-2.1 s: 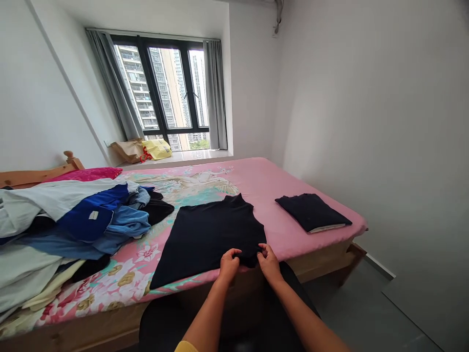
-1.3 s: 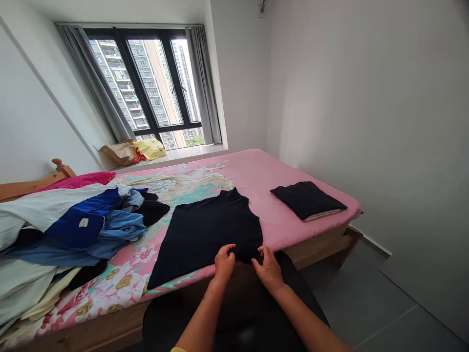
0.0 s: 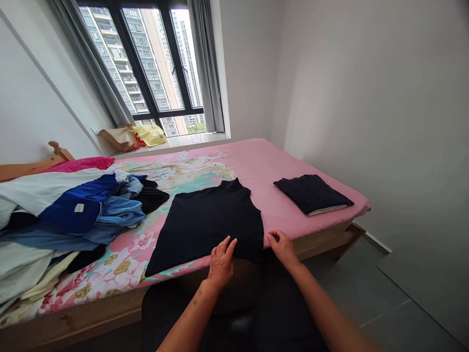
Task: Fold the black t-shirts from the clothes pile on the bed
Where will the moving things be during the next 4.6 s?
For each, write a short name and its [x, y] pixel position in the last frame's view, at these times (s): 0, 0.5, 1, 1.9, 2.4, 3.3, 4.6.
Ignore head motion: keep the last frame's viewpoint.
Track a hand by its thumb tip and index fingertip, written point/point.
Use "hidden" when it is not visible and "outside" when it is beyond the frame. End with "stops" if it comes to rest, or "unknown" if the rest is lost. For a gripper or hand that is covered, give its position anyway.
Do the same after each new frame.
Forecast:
left hand: [227, 262]/[236, 241] [233, 254]/[240, 244] [224, 258]/[227, 242] [240, 254]/[248, 241] [188, 238]/[186, 230] [157, 266]/[152, 283] [153, 277]/[158, 268]
right hand: [269, 236]/[268, 237] [262, 212]/[261, 217] [260, 213]/[261, 219] [263, 211]/[263, 218] [236, 207]/[233, 204] [256, 216]/[260, 208] [264, 237]/[263, 245]

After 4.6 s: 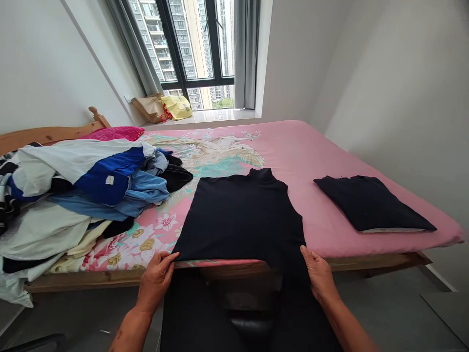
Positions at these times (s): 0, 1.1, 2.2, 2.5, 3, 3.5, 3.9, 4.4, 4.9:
black t-shirt: [243, 218] [241, 206] [250, 216] [252, 219] [251, 220] [252, 220] [251, 220] [247, 220] [245, 219]
left hand: [174, 263]/[179, 253] [194, 214]/[192, 215] [193, 240]/[186, 247] [193, 245]/[188, 251] [195, 247]/[189, 255] [195, 247]/[189, 256] [193, 244]/[187, 236] [269, 262]/[279, 261] [263, 234]/[261, 223]
right hand: [304, 250]/[298, 256] [307, 213]/[306, 216] [314, 238]/[322, 246] [313, 242]/[322, 249] [314, 244]/[324, 252] [315, 243]/[326, 254] [319, 244]/[321, 237] [304, 217]/[302, 217] [301, 223]/[298, 216]

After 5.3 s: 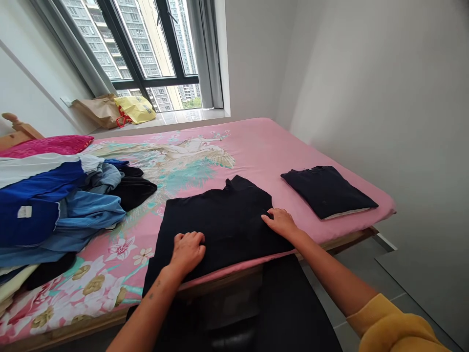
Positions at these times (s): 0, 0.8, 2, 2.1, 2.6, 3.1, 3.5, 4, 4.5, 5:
left hand: [201, 244]/[205, 242] [165, 253]/[168, 244] [241, 236]/[239, 220] [242, 226]/[237, 214] [257, 211]/[252, 212] [258, 209]/[254, 211] [257, 211]/[251, 209] [239, 205]/[234, 202] [192, 243]/[194, 233] [174, 248]/[179, 237]
right hand: [263, 215]/[267, 217] [289, 203]/[288, 208] [293, 241]/[288, 236] [292, 242]/[288, 236] [294, 237]/[289, 235] [297, 236]/[293, 235] [293, 236]/[289, 235] [298, 232]/[296, 233] [245, 231]/[241, 219] [250, 221]/[246, 216]

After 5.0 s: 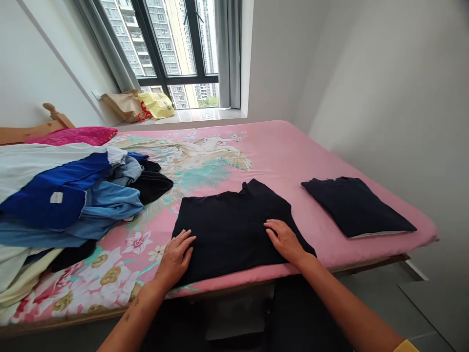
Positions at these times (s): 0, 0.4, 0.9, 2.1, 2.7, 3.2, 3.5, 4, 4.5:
black t-shirt: [234, 231] [236, 234] [230, 237] [236, 241] [237, 241] [231, 244] [234, 242] stops
left hand: [189, 247]/[194, 237] [215, 227]/[221, 218] [193, 201]/[192, 195] [175, 238]/[181, 235] [167, 251]/[174, 243] [169, 287]/[165, 268] [182, 286]/[183, 263] [247, 259]/[249, 242] [262, 225]/[264, 208]
right hand: [269, 229]/[264, 223] [263, 213]/[258, 211] [255, 193]/[260, 187] [283, 223]/[277, 212] [294, 227]/[294, 223] [301, 250]/[307, 251] [302, 246]/[308, 255] [299, 233]/[297, 218] [293, 214]/[292, 216]

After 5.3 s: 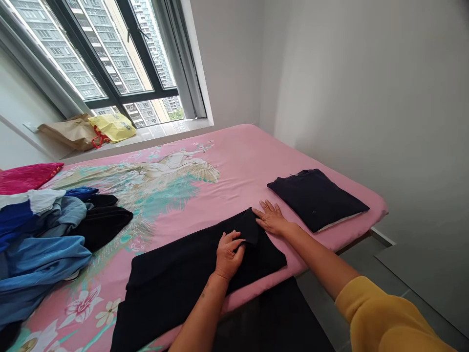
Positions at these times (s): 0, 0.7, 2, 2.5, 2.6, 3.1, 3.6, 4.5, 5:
black t-shirt: [196, 274] [198, 273] [205, 273] [210, 276] [211, 276] [211, 281] [204, 286] [201, 282] [200, 283]
left hand: [242, 245]/[246, 241] [243, 248]/[248, 243] [198, 292]/[200, 272] [159, 313]/[146, 294] [129, 327]/[122, 309] [106, 351]/[115, 329] outside/[111, 333] [126, 336]/[136, 312] [114, 336]/[116, 314]
right hand: [256, 220]/[252, 210] [257, 212]/[247, 206] [233, 232]/[233, 219] [220, 263]/[219, 245] [211, 267]/[211, 249] [130, 316]/[131, 311] [123, 314]/[127, 309] [200, 274]/[203, 274] [188, 285]/[180, 277]

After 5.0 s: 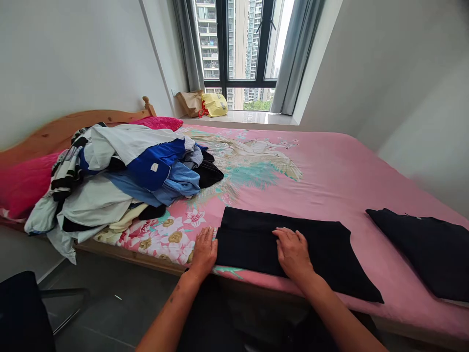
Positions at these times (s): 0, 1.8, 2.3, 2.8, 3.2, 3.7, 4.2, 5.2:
black t-shirt: [287, 247] [332, 244] [336, 242] [341, 247] [328, 246] [323, 249] [321, 251] [321, 252]
left hand: [215, 241]/[215, 229] [360, 248]/[343, 230] [362, 250]/[351, 229] [362, 252]/[350, 233] [368, 266]/[353, 238] [300, 278]/[295, 254] [284, 277]/[286, 247] [283, 281]/[287, 251]

